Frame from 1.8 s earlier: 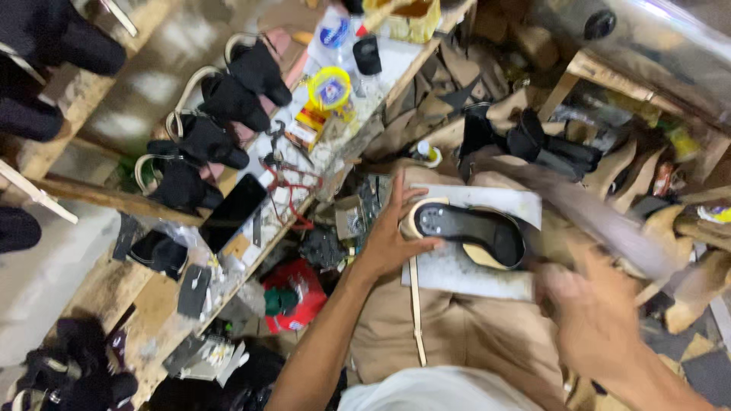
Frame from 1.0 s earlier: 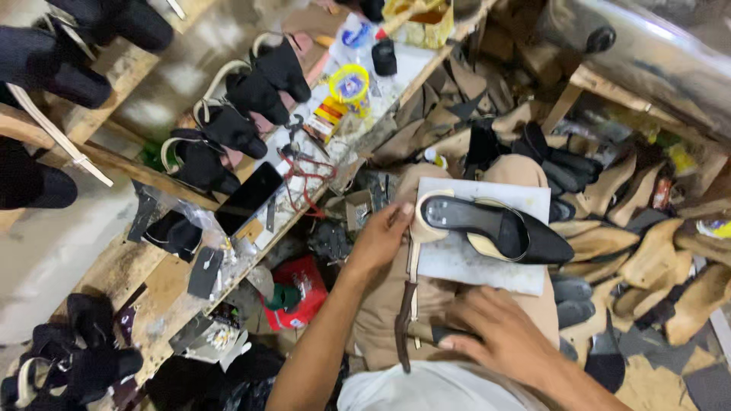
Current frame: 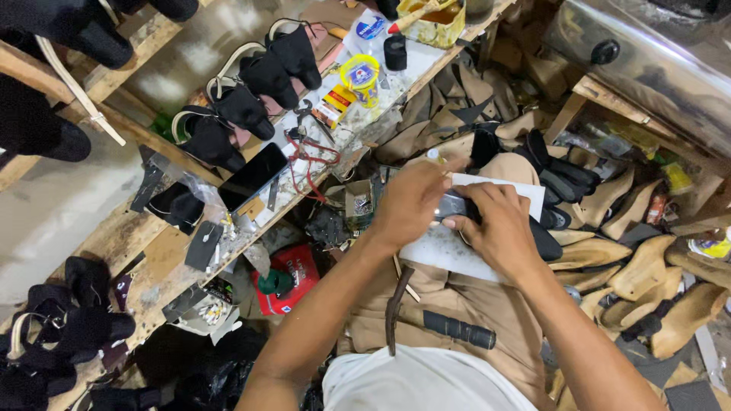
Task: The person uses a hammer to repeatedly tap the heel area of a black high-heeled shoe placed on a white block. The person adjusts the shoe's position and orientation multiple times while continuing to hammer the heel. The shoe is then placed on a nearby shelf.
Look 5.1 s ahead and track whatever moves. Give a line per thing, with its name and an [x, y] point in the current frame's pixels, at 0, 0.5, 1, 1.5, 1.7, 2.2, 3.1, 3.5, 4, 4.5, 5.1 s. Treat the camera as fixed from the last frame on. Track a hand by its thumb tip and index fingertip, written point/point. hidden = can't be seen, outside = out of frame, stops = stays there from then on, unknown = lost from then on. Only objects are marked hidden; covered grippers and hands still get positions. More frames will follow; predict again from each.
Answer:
black high-heeled shoe with strap: [480, 217] [476, 210] [481, 214] [491, 221] [467, 215] [467, 219] [439, 167] outside [317, 13] [321, 30] [321, 30]
left hand: [433, 185]/[434, 155] [446, 206]/[435, 163] [433, 170]/[441, 129] [439, 230]/[430, 170] [435, 244]/[418, 180] [436, 259]/[430, 198] [464, 216]/[402, 157] [336, 80]/[328, 64] [334, 86]/[328, 80] [333, 77]/[324, 68] [344, 8]/outside
right hand: [445, 225]/[456, 190] [450, 218]/[457, 184] [446, 220]/[457, 184] [450, 246]/[453, 212] [484, 209]/[474, 190] [455, 210]/[450, 223] [462, 246]/[485, 183] [390, 36]/[401, 17] [336, 53]/[343, 19] outside outside

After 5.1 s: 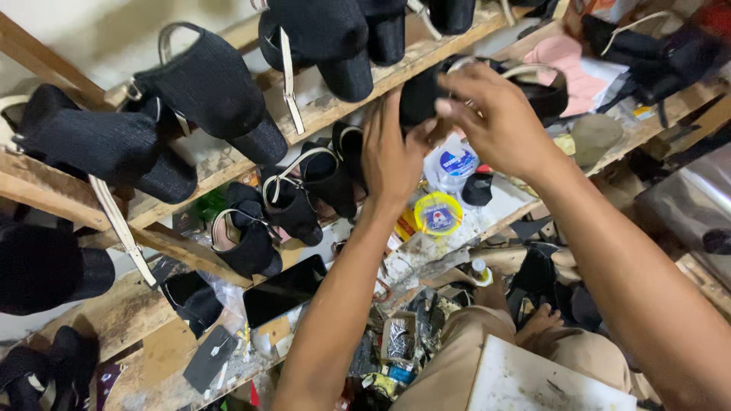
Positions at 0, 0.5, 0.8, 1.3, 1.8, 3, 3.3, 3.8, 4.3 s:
black high-heeled shoe with strap: [440, 97] [478, 242] [542, 392] outside outside outside outside outside outside
left hand: [429, 124]/[400, 78] [420, 288]/[387, 228] [501, 401]/[514, 333] [497, 384]/[507, 325] [510, 352]/[503, 335] [402, 300]/[404, 296] [403, 299]/[406, 297] [392, 301]/[397, 299] [473, 369]/[478, 352]
right hand: [442, 112]/[440, 84] [528, 314]/[532, 228] outside/[570, 359] [534, 408]/[535, 363] [498, 368]/[512, 332] outside outside/[549, 383] outside/[537, 390] outside

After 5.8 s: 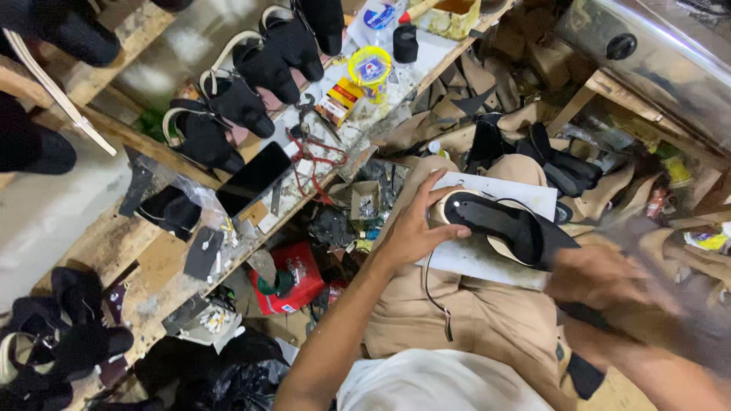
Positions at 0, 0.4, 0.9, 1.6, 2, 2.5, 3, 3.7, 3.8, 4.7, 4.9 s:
cobbler's hammer with black grip: [634, 297] [499, 232] [519, 242] [539, 244] [526, 248] [540, 258] [505, 262] [491, 248] [590, 307] [532, 254] [534, 244]
left hand: [464, 236]/[442, 169] [461, 238]/[437, 170] [386, 196]/[383, 186] [363, 196]/[366, 192] [374, 192]/[373, 181] [456, 221]/[462, 195] [448, 220]/[454, 187] [450, 232]/[444, 169] [452, 234]/[444, 169] [364, 192]/[366, 192] [362, 193]/[364, 193]
right hand: [521, 247]/[522, 245] [507, 247]/[519, 256] [521, 253]/[513, 271] [537, 256]/[523, 279] [523, 256]/[509, 280] [534, 273]/[517, 272] [509, 277]/[497, 279] [511, 274]/[503, 286] [505, 271]/[498, 279] [529, 269]/[512, 283] [530, 263]/[513, 279]

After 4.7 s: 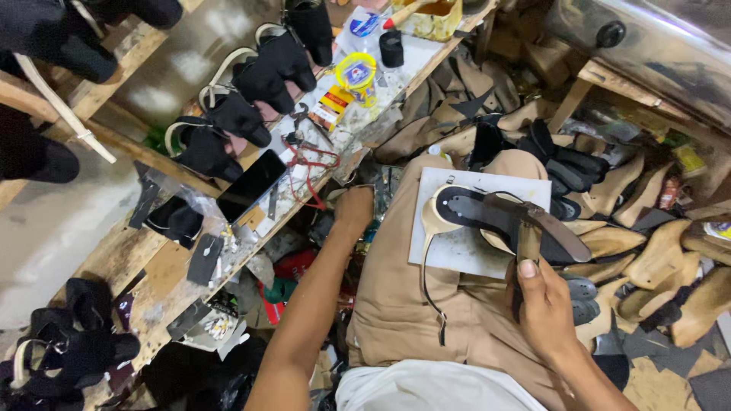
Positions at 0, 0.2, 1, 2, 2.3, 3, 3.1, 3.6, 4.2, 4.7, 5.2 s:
cobbler's hammer with black grip: [529, 245] [530, 235] [517, 236] [547, 230] [504, 226] [531, 236] [515, 235] [665, 266] [568, 290] [497, 245] [502, 250]
black high-heeled shoe with strap: [503, 223] [503, 223] [502, 228] [498, 234] [507, 235] [494, 230] [496, 230] [498, 234] [500, 229] [421, 140] [474, 201]
left hand: [366, 199]/[368, 198] [362, 199]/[365, 198] [437, 196]/[446, 177] [458, 214]/[457, 178] [457, 215]/[459, 179] [455, 237]/[446, 170] [453, 246]/[449, 177] [453, 248]/[448, 182] [458, 242]/[451, 184] [370, 176]/[372, 169] [394, 204]/[395, 188]
right hand: [529, 262]/[515, 279] [530, 256]/[515, 275] [501, 258]/[501, 271] [559, 257]/[533, 270] [528, 264]/[524, 289] [532, 257]/[514, 265] [528, 259]/[518, 275] [520, 254]/[508, 266] [504, 267]/[495, 263] [504, 272]/[522, 251] [464, 218]/[480, 179]

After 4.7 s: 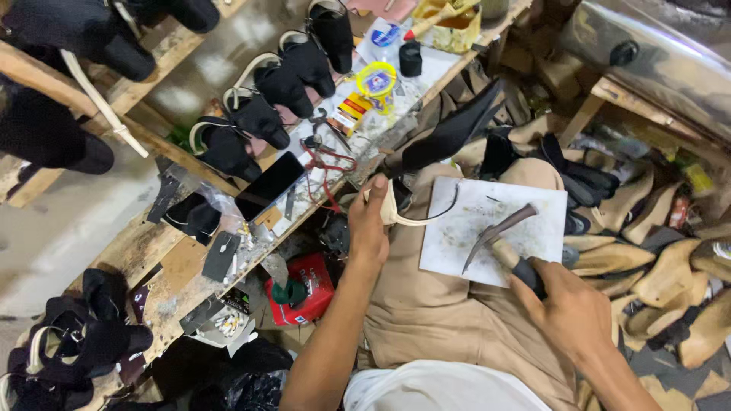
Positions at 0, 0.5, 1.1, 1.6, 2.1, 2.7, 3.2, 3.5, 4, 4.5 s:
cobbler's hammer with black grip: [508, 253] [499, 247] [483, 234] stops
black high-heeled shoe with strap: [434, 148] [483, 210] [495, 221] [493, 221] [505, 222] [506, 220] [503, 215] [491, 202] [494, 209] [497, 212]
left hand: [383, 181]/[386, 174] [406, 210]/[407, 194] [423, 203]/[419, 185] [443, 220]/[422, 190] [444, 206]/[439, 168] [443, 189]/[445, 137] [461, 231]/[448, 178] [457, 234]/[439, 187] [465, 241]/[448, 194] [463, 253]/[452, 203]
right hand: [513, 281]/[532, 261] [476, 226]/[493, 188] [453, 239]/[448, 188] [453, 231]/[453, 186] [459, 228]/[460, 185] [457, 227]/[464, 194] [461, 256]/[477, 229] [482, 253]/[483, 233] [538, 226]/[521, 216] [486, 217]/[479, 235]

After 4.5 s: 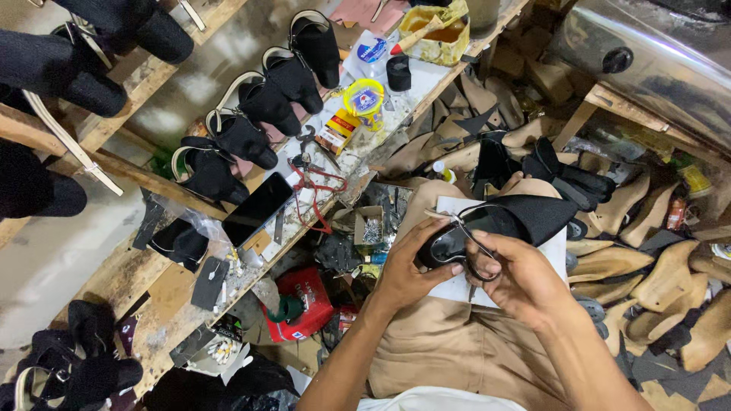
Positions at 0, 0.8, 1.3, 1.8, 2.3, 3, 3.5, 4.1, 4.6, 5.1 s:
black high-heeled shoe with strap: [493, 228] [484, 223] [485, 223] [475, 218] [453, 178] outside [345, 19] stops
black high-heeled shoe with strap: outside outside outside outside outside outside outside outside outside [490, 159]
left hand: [459, 271]/[446, 220] [425, 214]/[443, 212] [438, 218]/[446, 208] [430, 267]/[417, 208] [460, 222]/[418, 181] [473, 220]/[474, 198] [482, 249]/[482, 233] [474, 246]/[479, 231] [450, 164]/[442, 129] [464, 199]/[426, 145]
right hand: [481, 233]/[475, 251] [487, 226]/[480, 226] [466, 217]/[460, 217] [479, 235]/[488, 210] [490, 233]/[543, 168] [407, 55]/outside [365, 59]/[354, 12] outside outside [532, 251]/[544, 227]

